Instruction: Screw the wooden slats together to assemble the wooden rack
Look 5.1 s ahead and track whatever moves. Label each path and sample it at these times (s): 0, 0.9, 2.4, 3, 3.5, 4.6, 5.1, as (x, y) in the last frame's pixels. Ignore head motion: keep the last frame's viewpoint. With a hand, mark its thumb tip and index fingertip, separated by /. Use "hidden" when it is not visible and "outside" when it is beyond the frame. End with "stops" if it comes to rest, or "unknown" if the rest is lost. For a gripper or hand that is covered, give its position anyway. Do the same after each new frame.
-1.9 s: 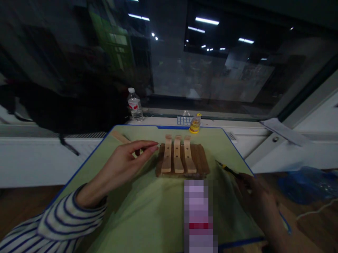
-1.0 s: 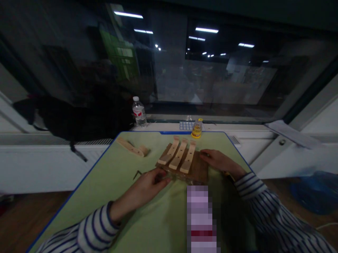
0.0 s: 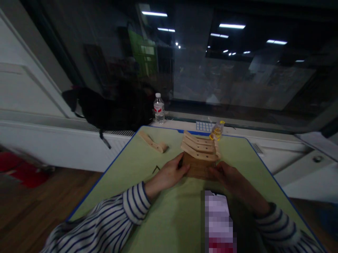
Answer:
curved wooden slat: (154, 143) (160, 153) (200, 153) (197, 158) (197, 165) (197, 172) (198, 176)
left hand: (189, 165)/(190, 156) (180, 155)/(178, 165) (187, 143)/(188, 144) (186, 158)/(181, 150) (185, 165)/(181, 158) (182, 179)/(183, 172) unknown
right hand: (212, 169)/(216, 175) (196, 181)/(197, 162) (219, 164)/(216, 153) (217, 168)/(218, 159) (218, 176)/(218, 167) (227, 191)/(225, 178) (228, 191)/(225, 179)

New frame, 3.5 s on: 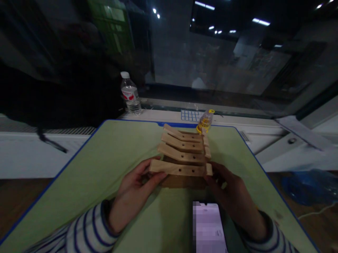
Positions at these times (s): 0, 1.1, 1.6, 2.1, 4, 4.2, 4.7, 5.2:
curved wooden slat: (182, 169) (182, 177) (183, 181) (182, 176) (183, 173) stops
left hand: (167, 171)/(162, 160) (164, 189)/(165, 179) unknown
right hand: (207, 177)/(206, 164) (218, 193)/(214, 178) (219, 194)/(215, 180) (219, 195)/(215, 180) (214, 196)/(220, 173) (222, 196)/(229, 177) (226, 212)/(222, 203) (212, 224)/(206, 211)

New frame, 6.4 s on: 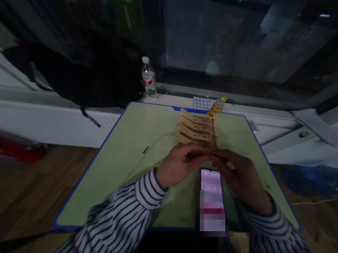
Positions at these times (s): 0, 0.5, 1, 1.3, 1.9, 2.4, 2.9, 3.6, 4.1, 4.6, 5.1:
yellow and black screwdriver: (239, 164) (239, 164) (239, 164) (239, 164) (239, 164) (239, 164) (239, 164) (239, 164) (239, 164) (249, 171) (278, 149)
dark metal screw: (192, 145) (216, 143) hidden hidden hidden hidden (205, 146) stops
left hand: (207, 158)/(207, 155) (197, 160)/(199, 154) (198, 160)/(198, 152) (197, 161)/(199, 153) (197, 163)/(199, 155) (197, 160)/(196, 154) (178, 143)/(173, 133) (179, 144)/(173, 134) (181, 146)/(173, 142) (173, 141)/(168, 140) (189, 152)/(190, 149)
right hand: (214, 161)/(208, 154) (222, 151)/(218, 146) (213, 150)/(211, 145) (212, 152)/(210, 146) (209, 154)/(207, 147) (217, 156)/(216, 143) (220, 158)/(220, 144) (224, 160)/(224, 146) (248, 187)/(255, 176) (250, 184)/(254, 180) (281, 161)/(298, 148)

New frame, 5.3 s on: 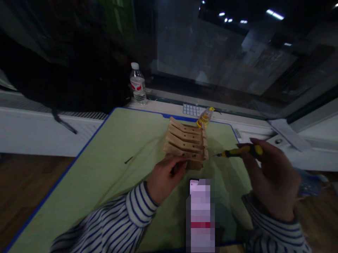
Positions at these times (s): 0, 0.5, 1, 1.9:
yellow and black screwdriver: (239, 151) (211, 148) stops
right hand: (237, 154)/(246, 139) (212, 154)/(215, 140) stops

